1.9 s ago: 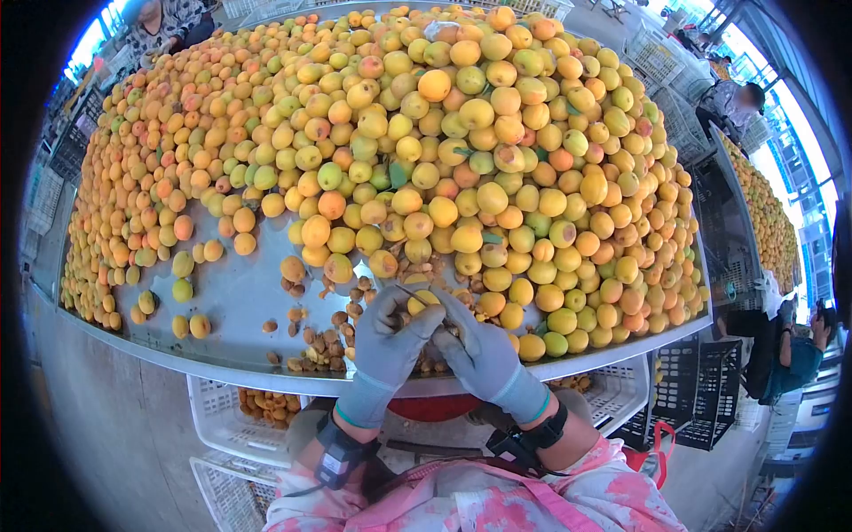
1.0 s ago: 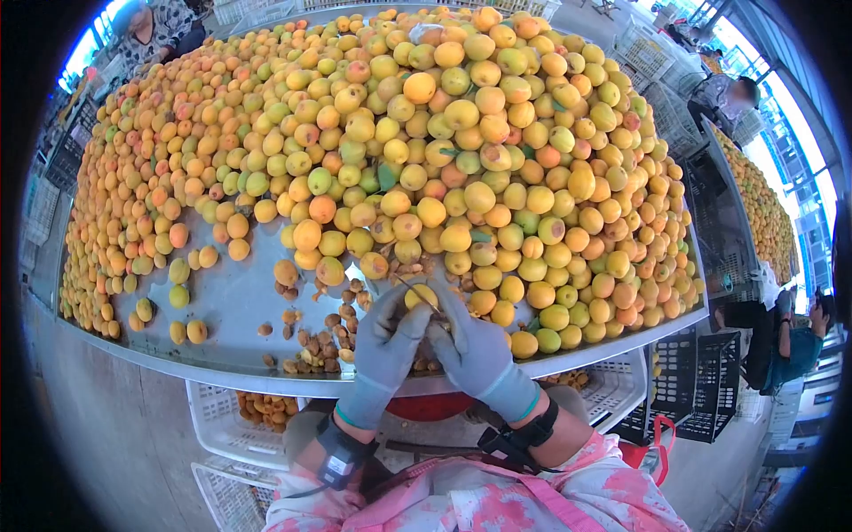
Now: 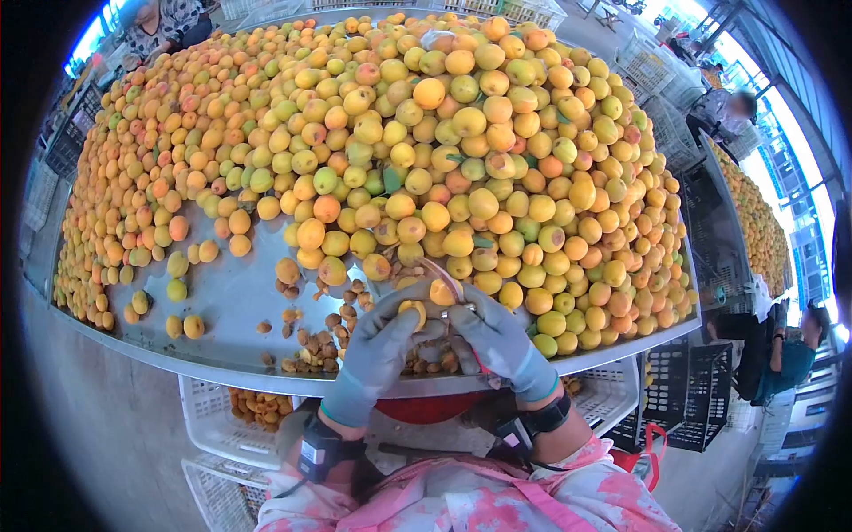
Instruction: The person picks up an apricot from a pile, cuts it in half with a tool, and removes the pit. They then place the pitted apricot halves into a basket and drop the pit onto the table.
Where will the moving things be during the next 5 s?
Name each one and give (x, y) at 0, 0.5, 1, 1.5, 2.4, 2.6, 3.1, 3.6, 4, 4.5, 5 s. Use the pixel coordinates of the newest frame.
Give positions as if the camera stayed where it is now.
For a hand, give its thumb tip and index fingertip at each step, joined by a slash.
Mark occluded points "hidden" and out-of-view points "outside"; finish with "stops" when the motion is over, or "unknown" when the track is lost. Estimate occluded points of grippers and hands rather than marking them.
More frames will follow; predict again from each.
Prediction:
red-handled pitting knife: (462, 305) (437, 319) (411, 377) outside outside outside outside outside outside outside outside
small yellow-orange apricot: (426, 305) (403, 305) (371, 352) (407, 519) outside outside outside outside outside outside outside
left hand: (414, 310)/(426, 289) (383, 300)/(389, 282) (340, 335)/(372, 313) (408, 518)/(423, 482) outside outside outside outside outside outside outside
right hand: (451, 317)/(443, 290) (429, 329)/(419, 313) (386, 384)/(384, 378) outside/(533, 527) outside outside outside outside outside (525, 529)/outside (528, 516)/outside

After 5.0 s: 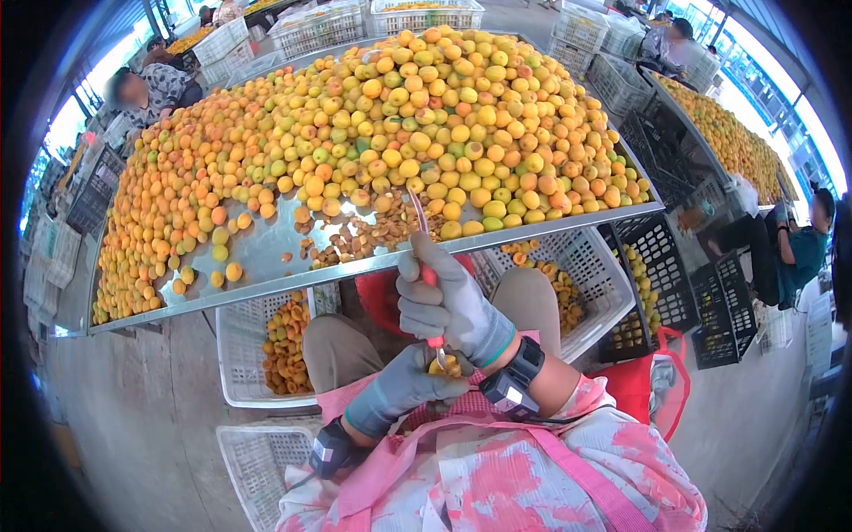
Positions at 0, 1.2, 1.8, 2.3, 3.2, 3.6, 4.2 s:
red-handled pitting knife: (429, 270) (416, 277) (421, 214) (396, 191) (410, 167) (392, 176) (415, 171)
small yellow-orange apricot: (446, 367) (393, 301) (281, 312) hidden hidden hidden hidden
left hand: (466, 381)/(468, 369) (415, 301)/(400, 285) (287, 296)/(287, 293) (271, 334)/(269, 333) (328, 215)/(311, 195) (337, 214)/(327, 201) (376, 214)/(362, 198)
right hand: (427, 235)/(418, 273) (401, 280)/(390, 274) (403, 209)/(407, 220) (384, 202)/(390, 196) (400, 161)/(399, 167) (390, 177)/(391, 188) (413, 173)/(407, 181)

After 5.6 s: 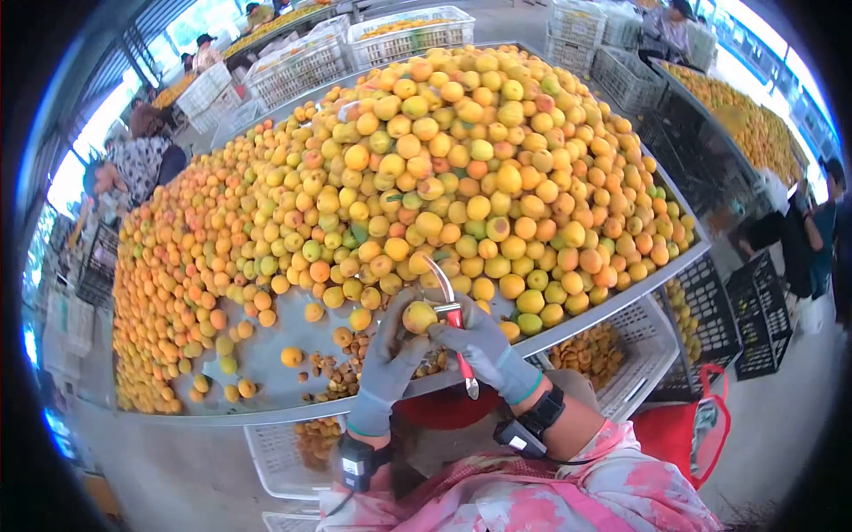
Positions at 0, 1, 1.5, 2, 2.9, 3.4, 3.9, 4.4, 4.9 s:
red-handled pitting knife: (453, 315) (383, 306) (385, 313) (388, 310) (395, 314) (395, 323) (394, 320) (391, 321) (400, 315)
yellow apricot with red blush: (418, 317) (365, 322) (371, 332) (370, 320) (370, 309) (362, 306) stops
left hand: (427, 341)/(407, 294) (370, 332)/(370, 300) (376, 337)/(381, 317) (372, 317)/(375, 306) (361, 311)/(372, 291) (362, 318)/(356, 285) (349, 314)/(357, 286) (355, 311)/(360, 288) (353, 318)/(359, 287)
right hand: (432, 333)/(428, 303) (378, 308)/(378, 293) (381, 323)/(378, 296) (390, 301)/(384, 300) (396, 325)/(392, 290) (391, 335)/(390, 309) (393, 331)/(392, 302) (391, 336)/(385, 296) (399, 326)/(397, 293)

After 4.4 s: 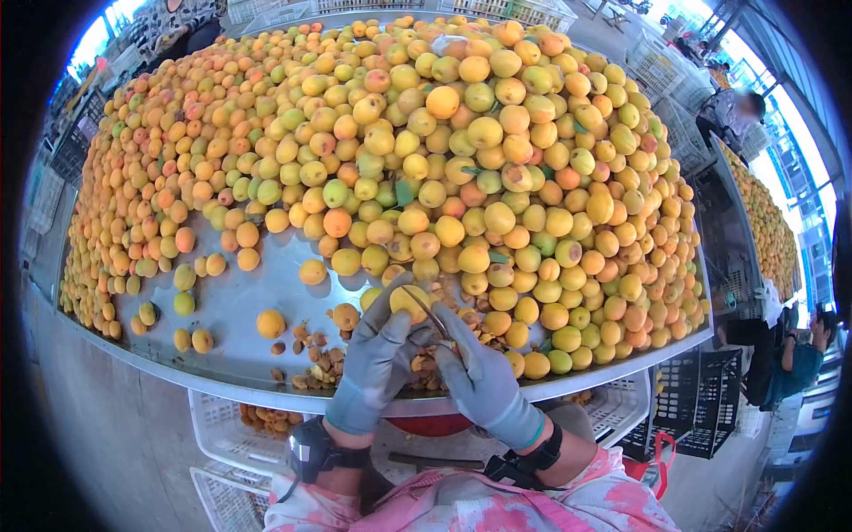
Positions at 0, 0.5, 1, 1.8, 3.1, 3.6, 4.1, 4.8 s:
red-handled pitting knife: (445, 338) (463, 336) (454, 342) (445, 334) (440, 333) (443, 332) (446, 330) (437, 331)
left hand: (401, 313)/(405, 276) (407, 331)/(411, 279) (420, 349)/(397, 280) (402, 314)/(409, 282) (419, 321)/(423, 295) (421, 324)/(421, 293) (421, 326)/(424, 297) (424, 326)/(415, 293)
right hand: (439, 357)/(446, 304) (460, 351)/(464, 305) (452, 357)/(456, 306) (442, 352)/(446, 301) (438, 353)/(449, 300) (442, 350)/(456, 296) (439, 347)/(455, 292) (434, 352)/(442, 297)

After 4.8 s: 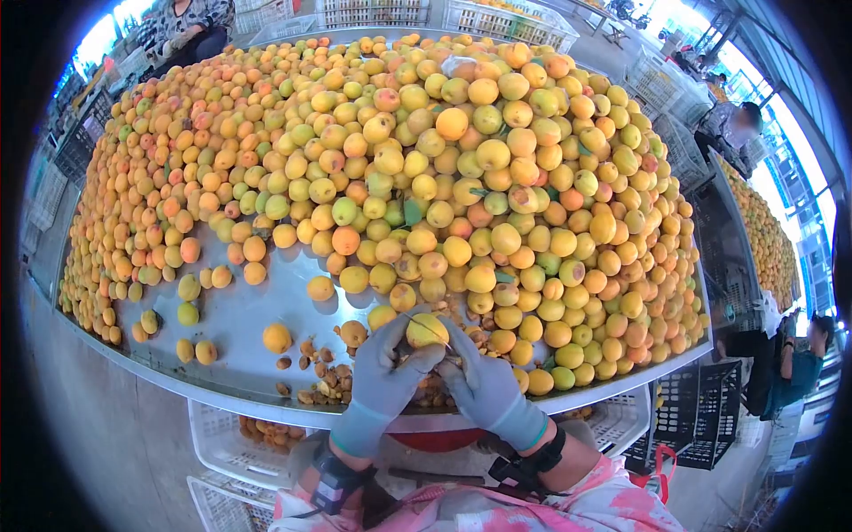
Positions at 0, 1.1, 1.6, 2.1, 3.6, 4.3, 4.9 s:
red-handled pitting knife: (446, 348) (433, 351) (472, 335) (475, 328) (507, 325) (527, 319) (450, 315)
yellow apricot with red blush: (427, 332) (424, 346) (427, 331) (438, 328) hidden (472, 377) (406, 338)
left hand: (434, 344)/(425, 312) (444, 356)/(432, 345) (412, 348)/(414, 315) (426, 342)/(430, 314) (492, 398)/(488, 371) (498, 384)/(494, 380) (382, 322)/(409, 305)
right hand: (442, 369)/(451, 316) (443, 376)/(445, 316) (469, 348)/(464, 313) (470, 341)/(472, 310) (466, 336)/(467, 328) (542, 289)/(508, 312) (442, 329)/(455, 291)

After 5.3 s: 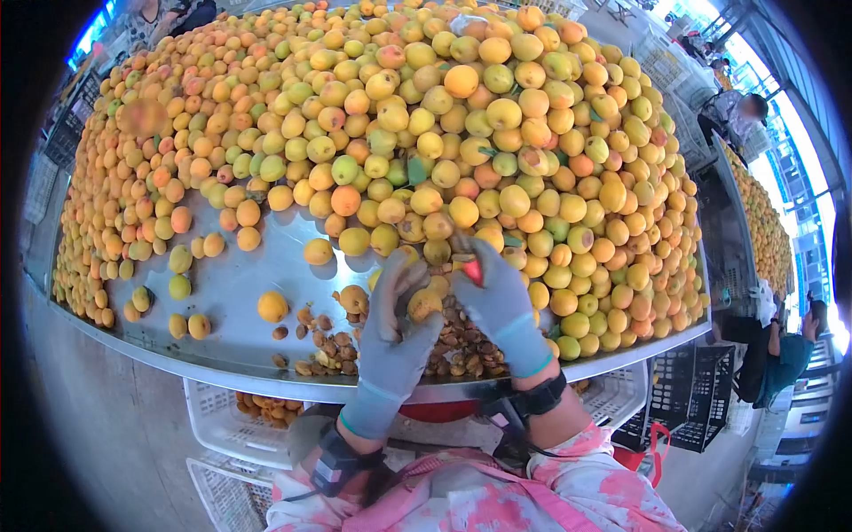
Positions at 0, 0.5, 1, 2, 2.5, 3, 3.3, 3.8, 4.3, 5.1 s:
red-handled pitting knife: (470, 266) (474, 294) (486, 316) (629, 407) (618, 391) (546, 313) (527, 307) (504, 315) (479, 312) (477, 329)
yellow apricot with red blush: (425, 303) (437, 293) (406, 358) (301, 455) hidden hidden hidden hidden hidden hidden
brownish-orange apricot: (353, 299) (353, 299) (353, 299) (353, 299) (353, 299) (353, 299) (375, 291) (458, 320) (453, 322) (440, 322)
left hand: (439, 317)/(402, 256) (446, 313)/(443, 281) (411, 371)/(401, 329) (318, 442)/(314, 435) (280, 413)/(267, 401) (356, 321)/(338, 278) (390, 307)/(369, 275) (462, 334)/(463, 295) (462, 337)/(456, 291) (441, 329)/(443, 300)
right hand: (454, 281)/(465, 244) (457, 317)/(448, 259) (478, 334)/(455, 281) (615, 412)/(640, 381) (614, 401)/(608, 353) (549, 306)/(524, 275) (531, 303)/(502, 284) (519, 323)/(478, 295) (481, 326)/(474, 283) (495, 304)/(456, 328)

